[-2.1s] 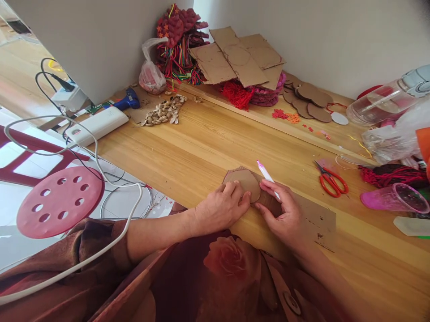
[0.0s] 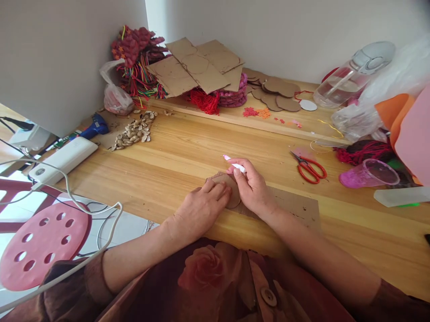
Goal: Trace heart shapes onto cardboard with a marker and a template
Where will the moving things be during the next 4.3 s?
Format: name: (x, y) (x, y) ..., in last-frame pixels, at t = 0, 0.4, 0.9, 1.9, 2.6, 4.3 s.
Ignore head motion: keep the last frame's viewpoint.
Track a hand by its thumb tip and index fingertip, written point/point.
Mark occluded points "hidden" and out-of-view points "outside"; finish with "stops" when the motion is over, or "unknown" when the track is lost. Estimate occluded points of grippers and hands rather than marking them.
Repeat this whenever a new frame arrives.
white and pink marker: (234, 164) (232, 165) (250, 158) (375, 173) (375, 188) (364, 151)
right hand: (234, 168)/(228, 163) (232, 170)/(226, 166) (253, 165)/(243, 158) (372, 168)/(367, 172) (367, 185)/(363, 186) (380, 143)/(360, 141)

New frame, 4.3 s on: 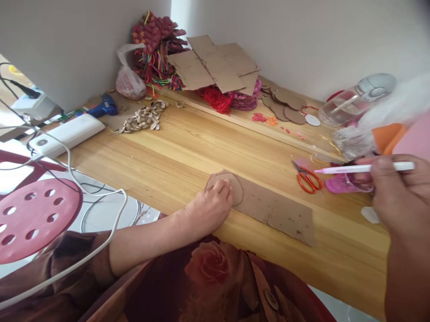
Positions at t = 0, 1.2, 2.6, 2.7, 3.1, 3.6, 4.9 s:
white and pink marker: (363, 168) (207, 170) (212, 163) (213, 162) (212, 163) (216, 161) (243, 161)
right hand: (378, 162)/(361, 159) (201, 169)/(206, 172) (207, 160)/(211, 164) (209, 159)/(213, 162) (209, 159)/(212, 164) (212, 158)/(215, 162) (240, 157)/(244, 161)

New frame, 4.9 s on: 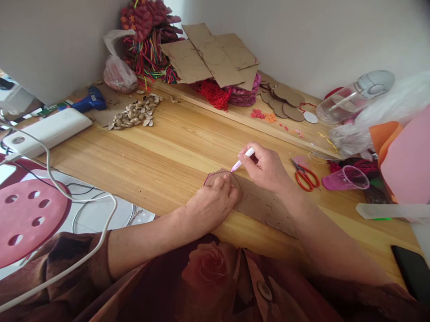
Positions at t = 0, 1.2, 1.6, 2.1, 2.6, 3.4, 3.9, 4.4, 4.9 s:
white and pink marker: (243, 160) (244, 162) (252, 170) (257, 172) (262, 188) (262, 191) (259, 181) (263, 186) (260, 206)
left hand: (225, 197)/(229, 188) (226, 196)/(228, 183) (223, 193)/(229, 183) (221, 192)/(227, 187) (219, 191)/(227, 187) (224, 195)/(227, 189) stops
right hand: (239, 155)/(243, 160) (240, 157)/(243, 162) (250, 167)/(252, 171) (254, 170)/(255, 175) (260, 184)/(260, 191) (261, 186)/(260, 191) (256, 175)/(259, 180) (261, 182)/(261, 188) (258, 203)/(257, 208)

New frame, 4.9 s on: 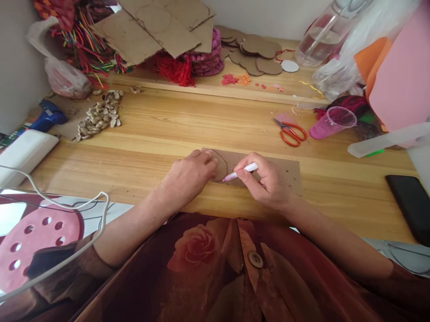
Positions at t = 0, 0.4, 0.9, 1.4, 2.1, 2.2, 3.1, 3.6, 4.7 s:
white and pink marker: (240, 173) (243, 167) (240, 169) (354, 104) (342, 127) (341, 131) (342, 134) (342, 134) (349, 115)
right hand: (237, 170)/(238, 175) (241, 164)/(242, 171) (238, 165)/(241, 171) (339, 102)/(337, 107) (343, 120)/(339, 126) (344, 125)/(338, 128) (342, 129)/(334, 132) (341, 129)/(336, 131) (343, 104)/(348, 116)

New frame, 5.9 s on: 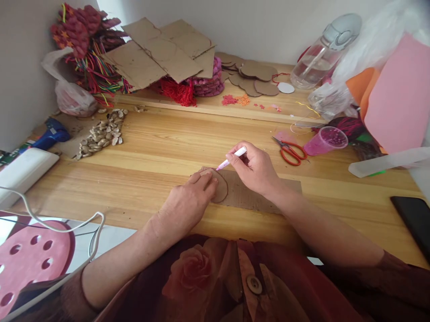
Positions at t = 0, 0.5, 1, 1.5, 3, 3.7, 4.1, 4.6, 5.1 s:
white and pink marker: (231, 158) (227, 157) (233, 165) (241, 178) (244, 192) (241, 199) (234, 206) (236, 209) (238, 210)
right hand: (226, 155)/(232, 159) (222, 154)/(228, 157) (228, 162)/(233, 165) (236, 176)/(238, 180) (240, 191)/(241, 196) (236, 197)/(238, 202) (230, 207)/(230, 209) (233, 211)/(230, 212) (234, 212)/(231, 213)

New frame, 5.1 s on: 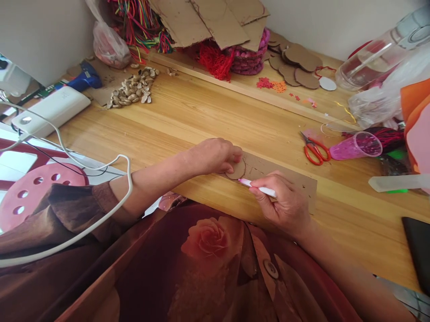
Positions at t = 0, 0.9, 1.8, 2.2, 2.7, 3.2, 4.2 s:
white and pink marker: (258, 187) (236, 183) (235, 187) (241, 191) (245, 192) (318, 164) (372, 156)
right hand: (252, 188)/(250, 188) (230, 186)/(229, 187) (230, 192)/(229, 191) (236, 195)/(236, 197) (242, 196)/(239, 196) (316, 162)/(317, 159) (368, 151)/(366, 153)

